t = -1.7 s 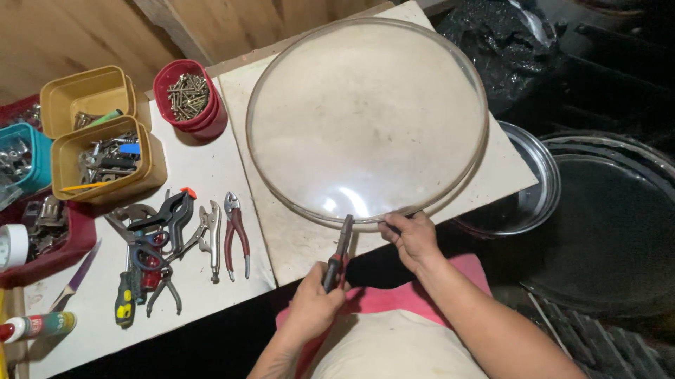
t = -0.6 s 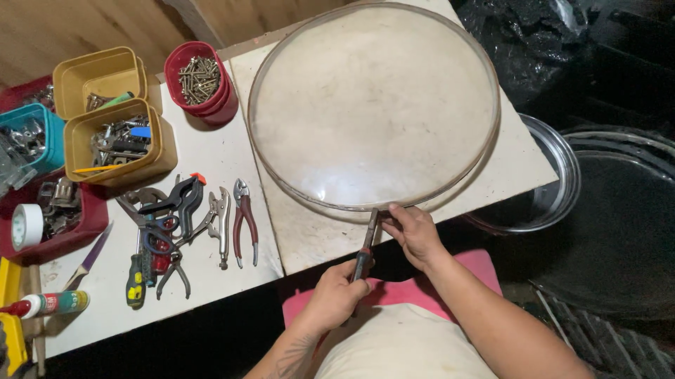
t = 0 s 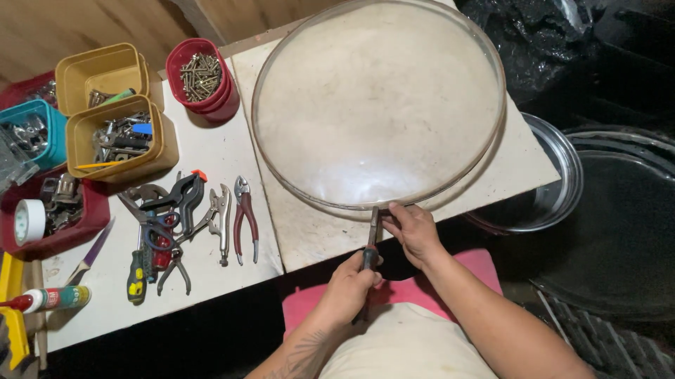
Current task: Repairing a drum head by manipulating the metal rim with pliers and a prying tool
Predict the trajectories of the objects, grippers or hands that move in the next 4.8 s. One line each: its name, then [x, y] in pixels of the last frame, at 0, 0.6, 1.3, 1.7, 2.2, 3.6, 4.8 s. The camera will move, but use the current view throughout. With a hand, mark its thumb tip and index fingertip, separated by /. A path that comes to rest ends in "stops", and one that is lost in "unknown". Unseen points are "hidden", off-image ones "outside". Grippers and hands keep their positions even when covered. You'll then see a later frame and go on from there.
clear drum head with metal rim: [379, 103] [384, 102] [375, 105] [379, 100] [382, 104] [390, 114] [391, 113]
red and black long-nose pliers: [371, 253] [373, 252] [372, 251] [377, 235] [377, 248] [390, 258] [374, 253]
maroon-handled pliers: [245, 214] [245, 214] [245, 214] [245, 214] [243, 205] [341, 242] [340, 241]
left hand: [376, 279]/[378, 275] [381, 273]/[386, 263] [383, 254]/[367, 258] [382, 243]/[370, 257] [264, 227]/[243, 213] [341, 267]/[354, 241] [339, 269]/[346, 265]
right hand: [391, 204]/[389, 209] [392, 203]/[391, 210] [394, 286]/[394, 254] [371, 292]/[355, 292] [365, 309]/[369, 308] [366, 326]/[388, 344] [346, 321]/[359, 333]

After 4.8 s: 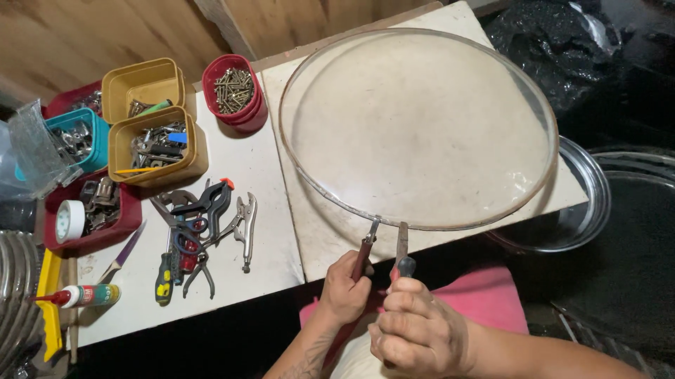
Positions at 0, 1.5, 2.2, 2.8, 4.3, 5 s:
clear drum head with metal rim: [419, 130] [425, 127] [429, 124] [433, 123] [434, 125] [432, 133]
red and black long-nose pliers: [402, 265] [395, 260] [394, 259] [395, 259] [395, 260] [416, 274]
left hand: [360, 279]/[367, 276] [377, 278]/[383, 258] [353, 285]/[364, 277] [351, 284]/[356, 285] [355, 281]/[355, 287] [363, 279]/[371, 272]
right hand: [373, 331]/[386, 343] [368, 332]/[367, 334] [362, 313]/[367, 322] [369, 314]/[371, 320] [371, 315]/[370, 318] [382, 346]/[403, 362]

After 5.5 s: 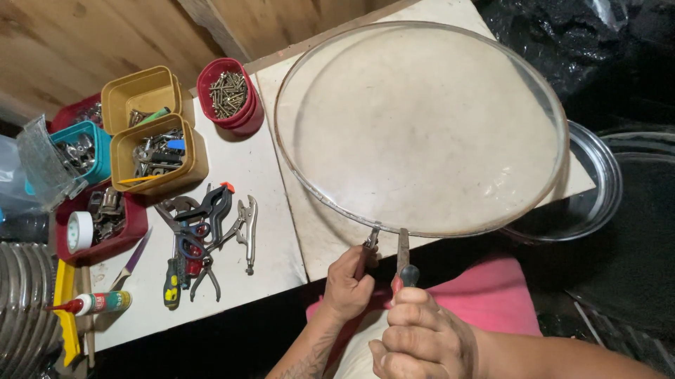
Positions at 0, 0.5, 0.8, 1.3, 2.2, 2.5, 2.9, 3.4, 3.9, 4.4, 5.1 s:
clear drum head with metal rim: [421, 128] [420, 128] [420, 128] [418, 129] [421, 131] [423, 131] [423, 130] [428, 134] [435, 137] [437, 137] [441, 140]
red and black long-nose pliers: [404, 274] [402, 273] [401, 272] [399, 273] [407, 279] [408, 278] [410, 278] [427, 287] [446, 294] [447, 293] [430, 294]
maroon-handled pliers: [366, 256] [367, 256] [367, 256] [371, 258] [346, 251] [342, 248] [338, 244] [327, 239] [331, 243] [329, 243] [322, 248]
left hand: [362, 277]/[376, 262] [363, 276]/[367, 275] [362, 276]/[373, 267] [368, 277]/[371, 274] [347, 274]/[353, 273] [344, 275]/[358, 246] [339, 274]/[344, 271] [331, 265]/[343, 256] [327, 271]/[338, 265] [328, 273]/[342, 266] [315, 282]/[316, 285]
right hand: [371, 348]/[392, 358] [369, 343]/[391, 360] [367, 344]/[390, 358] [367, 345]/[385, 359] [375, 353]/[407, 367] [376, 353]/[406, 364] [380, 353]/[404, 364] [406, 364]/[428, 367] [463, 373]/[453, 367] [448, 358]/[450, 367] [407, 358]/[429, 365]

